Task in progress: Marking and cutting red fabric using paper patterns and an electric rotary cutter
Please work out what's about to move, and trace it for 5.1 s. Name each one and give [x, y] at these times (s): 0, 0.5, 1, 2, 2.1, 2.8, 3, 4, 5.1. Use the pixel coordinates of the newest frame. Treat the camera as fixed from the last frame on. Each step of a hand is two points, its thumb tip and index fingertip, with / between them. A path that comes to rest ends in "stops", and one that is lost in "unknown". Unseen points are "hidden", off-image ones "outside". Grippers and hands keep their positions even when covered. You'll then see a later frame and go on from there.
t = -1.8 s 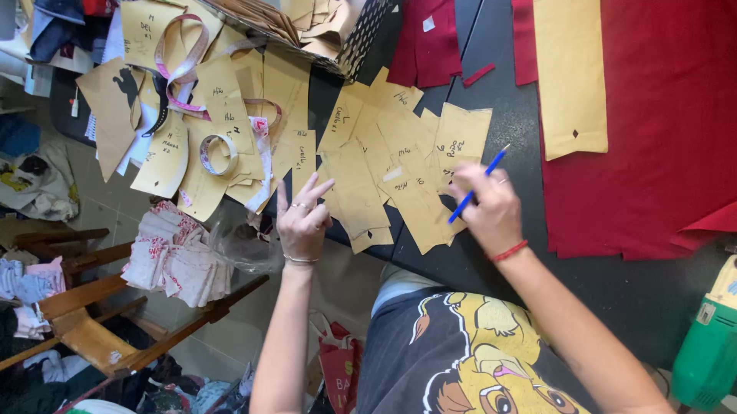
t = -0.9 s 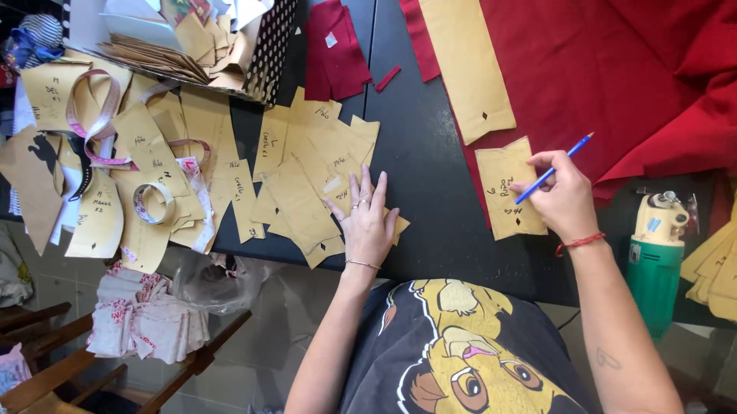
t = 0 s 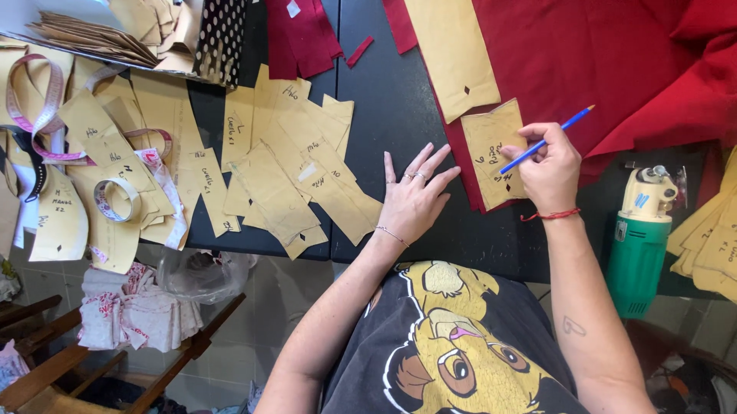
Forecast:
blue pen: [547, 139] [539, 141] [572, 181] [544, 193] [543, 195] [622, 178] [572, 153] [574, 238] [496, 168]
left hand: [445, 195]/[459, 169] [493, 190]/[502, 157] [491, 190]/[496, 146] [468, 169]/[483, 150] [469, 171]/[482, 149] [493, 159]/[505, 141] [510, 175]/[509, 130] [507, 182]/[503, 132] [466, 110]/[462, 116]
right hand: [502, 146]/[522, 132] [499, 147]/[515, 136] [532, 176]/[543, 166] [512, 190]/[517, 173] [512, 190]/[517, 173] [623, 179]/[609, 136] [545, 132]/[544, 126] [555, 221]/[560, 215] [474, 155]/[470, 154]

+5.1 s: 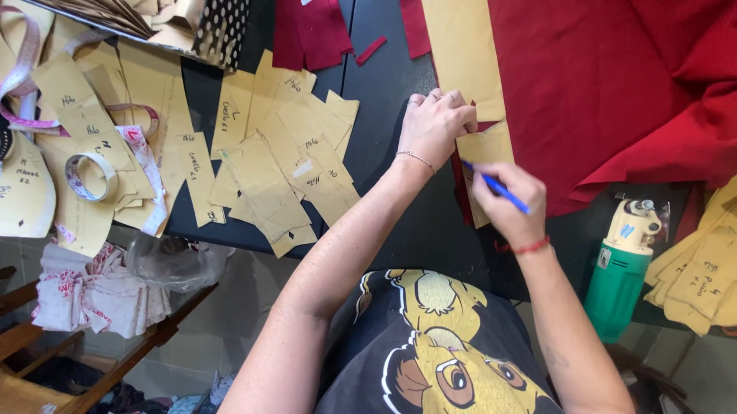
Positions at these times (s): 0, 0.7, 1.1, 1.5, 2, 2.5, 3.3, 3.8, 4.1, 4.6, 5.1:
blue pen: [496, 187] [567, 159] [509, 96] [554, 43] outside outside [525, 129] [573, 158] [494, 190] [508, 204] [580, 145]
narrow paper pattern with white tape: [328, 195] [328, 195] [328, 195] [328, 195] [328, 195] [328, 195] [328, 195] [328, 195] [328, 195] [330, 185] [505, 146]
left hand: [469, 124]/[465, 129] [464, 90]/[464, 79] [423, 64]/[452, 33] [482, 102]/[491, 76] [472, 80]/[479, 53] [462, 43]/[469, 37] [482, 94]/outside [418, 169]/[416, 173] [329, 196]/[294, 158] [304, 179]/[310, 163] [465, 159]/[460, 144]
right hand: [476, 172]/[472, 170] [562, 140]/[551, 127] [490, 97]/[493, 70] [528, 26]/[523, 27] outside outside [518, 127]/[512, 111] [553, 155]/[569, 133] [467, 188]/[463, 172] [475, 208]/[475, 188] [530, 143]/[560, 126]

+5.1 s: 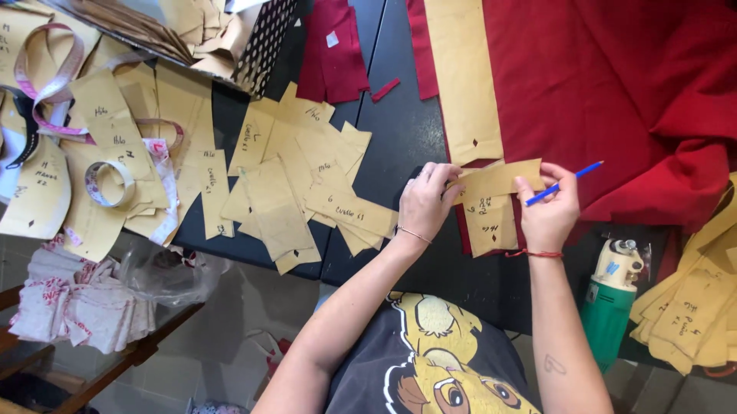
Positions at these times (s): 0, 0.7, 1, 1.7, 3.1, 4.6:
blue pen: [564, 183] [567, 171] [513, 158] [557, 159] [561, 210] [561, 210]
long paper pattern with diamond notch: [464, 71] [464, 71] [464, 71] [464, 71] [464, 71] [434, 181]
left hand: [462, 188]/[458, 174] [463, 176]/[450, 163] [461, 175]/[452, 160] [459, 177]/[458, 163] [420, 240]/[449, 221] [354, 197]/[348, 180]
right hand: [520, 178]/[547, 165] [577, 172]/[570, 142] [486, 159]/[487, 157] [528, 154]/[529, 156] [581, 294]/[642, 290] [491, 221]/[517, 210]

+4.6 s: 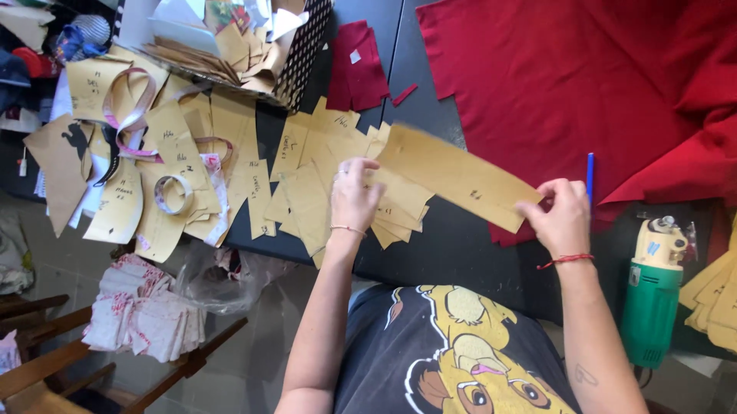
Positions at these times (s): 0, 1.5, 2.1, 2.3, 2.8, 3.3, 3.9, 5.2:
short paper cuff pattern marked Puño: hidden [481, 178] [485, 180] [487, 181] outside outside stops
long paper pattern with diamond notch: [458, 177] [465, 154] [474, 154] [475, 156] outside outside outside hidden
green electric rotary cutter: [653, 290] [653, 290] [653, 290] [653, 290] [653, 290] [657, 272] [600, 318] [571, 217]
left hand: [381, 187]/[374, 170] [448, 224]/[475, 212] [445, 210]/[454, 182] [446, 210]/[456, 182] [455, 209]/[464, 185] [456, 210]/[463, 185] [513, 253]/[533, 229] [514, 245]/[528, 234]
right hand: [517, 207]/[542, 193] [502, 203]/[508, 195] [509, 205]/[515, 198] [510, 206]/[515, 199] outside [619, 284]/[689, 284] [579, 328]/[591, 323] [545, 230]/[569, 215]

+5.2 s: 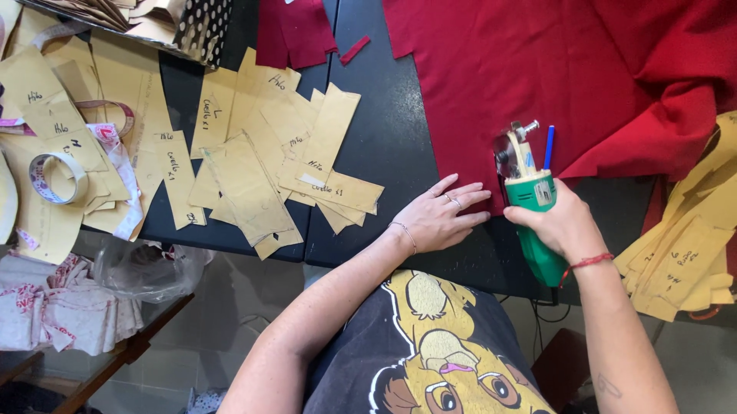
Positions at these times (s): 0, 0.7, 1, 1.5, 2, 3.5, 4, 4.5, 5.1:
green electric rotary cutter: [531, 198] [517, 107] [508, 55] outside outside [487, 261] [484, 244] [481, 229] [474, 197]
left hand: [474, 227]/[488, 216] [473, 226]/[489, 215] [473, 225]/[486, 215] [467, 225]/[485, 213] [472, 225]/[483, 214] [438, 217]/[430, 216] [435, 216]/[425, 217] [429, 214]/[420, 219] [428, 223]/[437, 221]
right hand: [506, 212]/[529, 194] [493, 123]/[514, 110] [486, 76]/[504, 67] outside outside [456, 268]/[490, 261] [453, 250]/[486, 240] [449, 234]/[481, 223] [440, 205]/[472, 195]

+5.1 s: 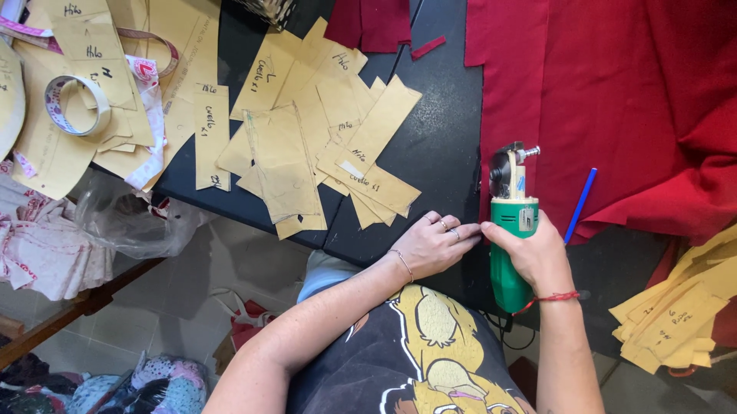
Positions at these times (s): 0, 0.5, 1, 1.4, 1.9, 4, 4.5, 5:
green electric rotary cutter: [514, 225] [515, 188] [516, 165] [516, 132] [519, 91] [534, 158] [590, 248] [586, 310]
thin red fabric offcut: [484, 184] [484, 184] [484, 184] [484, 184] [484, 184] [37, 343] hidden hidden
wide red fabric band: [511, 98] [511, 98] [511, 98] [511, 98] [511, 98] [511, 98] [511, 98] [513, 113]
left hand: [468, 242]/[476, 241] [469, 245]/[472, 245] [467, 245]/[473, 246] [465, 246]/[472, 247] [464, 252]/[469, 252] outside [193, 246]/[214, 236] [491, 257]/[501, 252]
right hand: [481, 226]/[510, 222] [481, 191]/[512, 187] [480, 173]/[511, 170] [480, 140]/[510, 138] [480, 105]/[510, 101] [534, 117]/[525, 115] [564, 254]/[570, 242] [557, 309]/[568, 304]

